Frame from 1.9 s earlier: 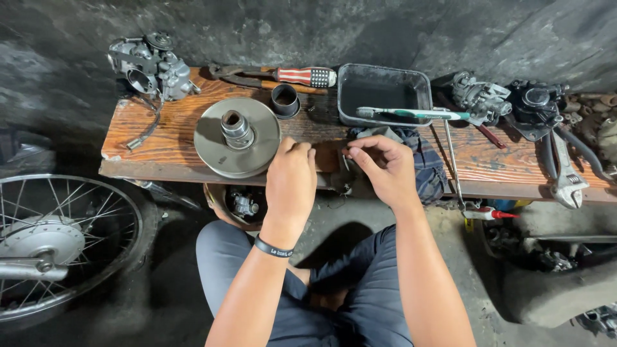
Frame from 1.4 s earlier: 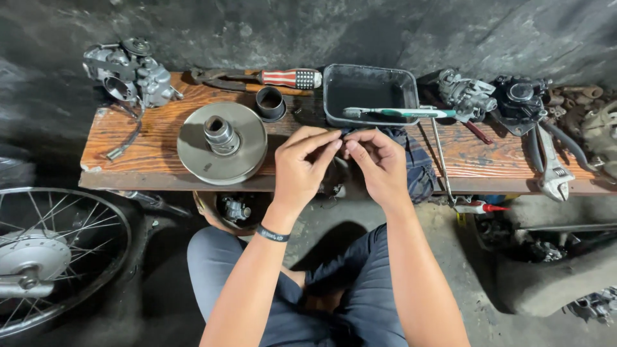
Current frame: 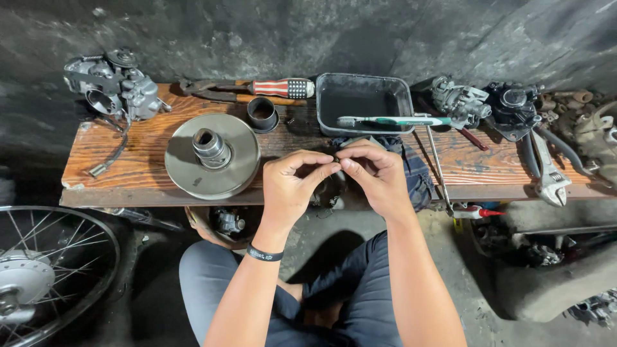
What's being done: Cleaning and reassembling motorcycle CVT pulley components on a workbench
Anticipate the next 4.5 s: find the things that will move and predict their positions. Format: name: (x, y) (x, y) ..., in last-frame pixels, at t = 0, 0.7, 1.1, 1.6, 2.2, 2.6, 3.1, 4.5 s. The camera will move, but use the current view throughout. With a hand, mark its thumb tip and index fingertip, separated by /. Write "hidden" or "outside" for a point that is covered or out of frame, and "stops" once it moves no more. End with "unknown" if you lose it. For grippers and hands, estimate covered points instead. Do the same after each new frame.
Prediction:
small metal guide pin: (336, 159) (339, 161) (336, 163) (253, 179) (202, 169) (198, 169) stops
left hand: (336, 168)/(333, 163) (340, 170)/(338, 160) (335, 167)/(332, 164) (254, 181)/(256, 184) (199, 172)/(198, 170) (199, 172)/(197, 173) (202, 173)/(189, 176) (197, 170)/(193, 172)
right hand: (341, 160)/(336, 158) (341, 163)/(339, 162) (343, 163)/(338, 163) (312, 166)/(312, 159) (212, 179)/(205, 173) (213, 183)/(200, 170) stops

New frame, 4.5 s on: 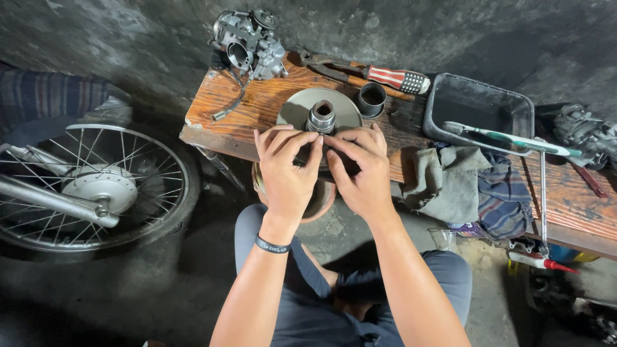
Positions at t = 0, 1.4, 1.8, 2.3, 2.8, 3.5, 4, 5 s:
left hand: (321, 136)/(317, 136) (318, 137)/(302, 94) (319, 137)/(314, 99) (323, 136)/(315, 136) (318, 136)/(318, 138) (312, 136)/(314, 98) (321, 139)/(317, 95) (351, 121)/(330, 85)
right hand: (329, 151)/(324, 136) (327, 152)/(322, 135) (327, 153)/(323, 135) (327, 152)/(323, 137) (329, 153)/(324, 138) (327, 150)/(320, 135) (339, 144)/(334, 133) (360, 141)/(355, 133)

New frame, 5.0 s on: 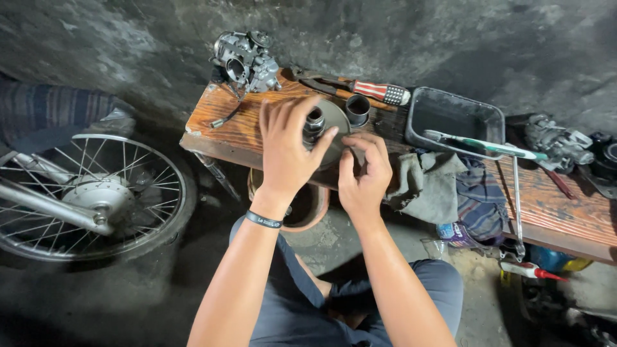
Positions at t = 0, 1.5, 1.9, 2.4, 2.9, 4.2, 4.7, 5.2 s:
dark metal collar sleeve: (358, 110) (433, 170) (440, 173) (437, 178) (410, 148) (309, 118) stops
left hand: (339, 130)/(319, 99) (420, 191)/(430, 155) (432, 183)/(434, 154) (429, 184)/(430, 160) (407, 161)/(411, 123) (314, 141)/(312, 93) (310, 142)/(310, 95) (309, 143)/(311, 100)
right hand: (347, 148)/(343, 141) (461, 171)/(462, 165) (453, 183)/(450, 178) (454, 186)/(431, 188) (424, 177)/(433, 163) (325, 139)/(334, 110) (317, 134)/(321, 100) (316, 135)/(319, 101)

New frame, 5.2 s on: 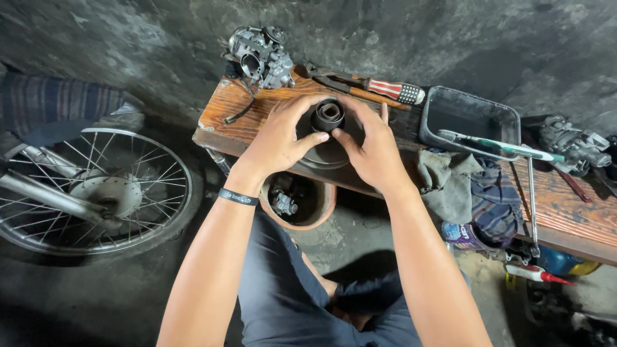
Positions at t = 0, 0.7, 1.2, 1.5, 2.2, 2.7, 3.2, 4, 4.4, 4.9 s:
grey-green cloth rag: (446, 184) (446, 184) (446, 184) (442, 174) (287, 94) (347, 158) (331, 147) (311, 133) (389, 146) (469, 177)
left hand: (327, 141)/(330, 97) (320, 140)/(323, 103) (305, 150)/(299, 137) (393, 204)/(396, 198) (291, 110)/(294, 88) (339, 149)/(339, 157) (377, 102)/(373, 111) (301, 143)/(298, 147) (387, 155)/(391, 145) (344, 130)/(330, 95)
right hand: (333, 133)/(338, 99) (325, 145)/(338, 107) (364, 160)/(377, 150) (428, 188)/(444, 170) (358, 167)/(358, 155) (345, 169)/(351, 167) (341, 166)/(346, 164) (340, 165)/(345, 160) (385, 168)/(404, 141) (460, 189)/(470, 169)

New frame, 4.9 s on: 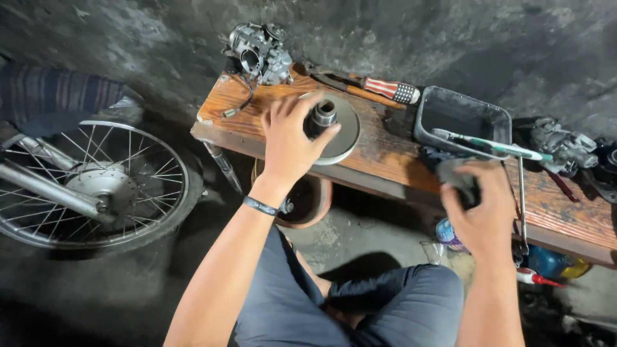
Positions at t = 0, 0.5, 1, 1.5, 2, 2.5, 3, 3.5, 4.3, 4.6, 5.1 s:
round metal CVT pulley assembly: (328, 128) (318, 128) (297, 125) (318, 132) (456, 211) (516, 245) (522, 255) (531, 253) (505, 247) (519, 249) (506, 227)
dark metal collar sleeve: (321, 123) (317, 126) (315, 124) (344, 125) (447, 186) (494, 217) (484, 218) (504, 227) (492, 227) (485, 226) (484, 212)
grey-green cloth rag: (459, 179) (470, 203) stops
left hand: (337, 131)/(323, 97) (329, 139)/(310, 95) (270, 122)/(265, 85) (285, 124)/(274, 89) (409, 175)/(402, 128) (458, 234)/(443, 141) (430, 209)/(426, 152) (449, 265)/(439, 149) (443, 260)/(428, 146) (439, 228)/(420, 149) (437, 235)/(419, 146)
right hand: (448, 189)/(457, 170) (365, 158)/(389, 117) (302, 171)/(317, 104) (322, 159)/(357, 104) (407, 241)/(457, 165) (435, 253)/(473, 184) (436, 274)/(482, 196) (457, 264)/(480, 192) (449, 255)/(466, 190) (433, 282)/(473, 203) (449, 241)/(464, 187)

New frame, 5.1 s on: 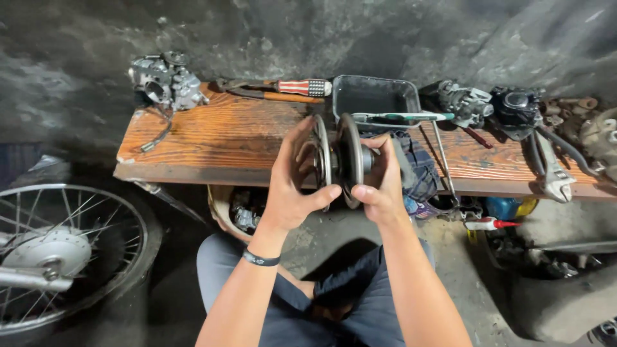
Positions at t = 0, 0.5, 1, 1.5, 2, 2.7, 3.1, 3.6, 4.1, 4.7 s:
round metal CVT pulley assembly: (339, 161) (328, 164) (337, 159) (328, 158) (320, 166) (314, 166) (314, 167) (312, 163) (315, 169) (311, 172)
dark metal collar sleeve: (366, 159) (345, 163) (365, 158) (351, 159) (339, 167) (327, 165) (329, 167) (326, 165) (331, 170) (326, 174)
left hand: (342, 192)/(309, 120) (318, 162)/(311, 131) (339, 186)/(308, 119) (318, 172)/(304, 118) (297, 150)/(308, 125) (290, 148)/(297, 124) (293, 151)/(299, 129) (291, 146)/(299, 122) (302, 147)/(305, 124) (290, 131)/(323, 139)
right hand: (355, 194)/(366, 144) (326, 212)/(352, 149) (355, 189)/(364, 142) (332, 205)/(346, 116) (313, 226)/(330, 123) (312, 226)/(321, 148) (317, 185)/(323, 153) (315, 179)/(320, 151) (308, 217)/(321, 154) (302, 229)/(316, 158)

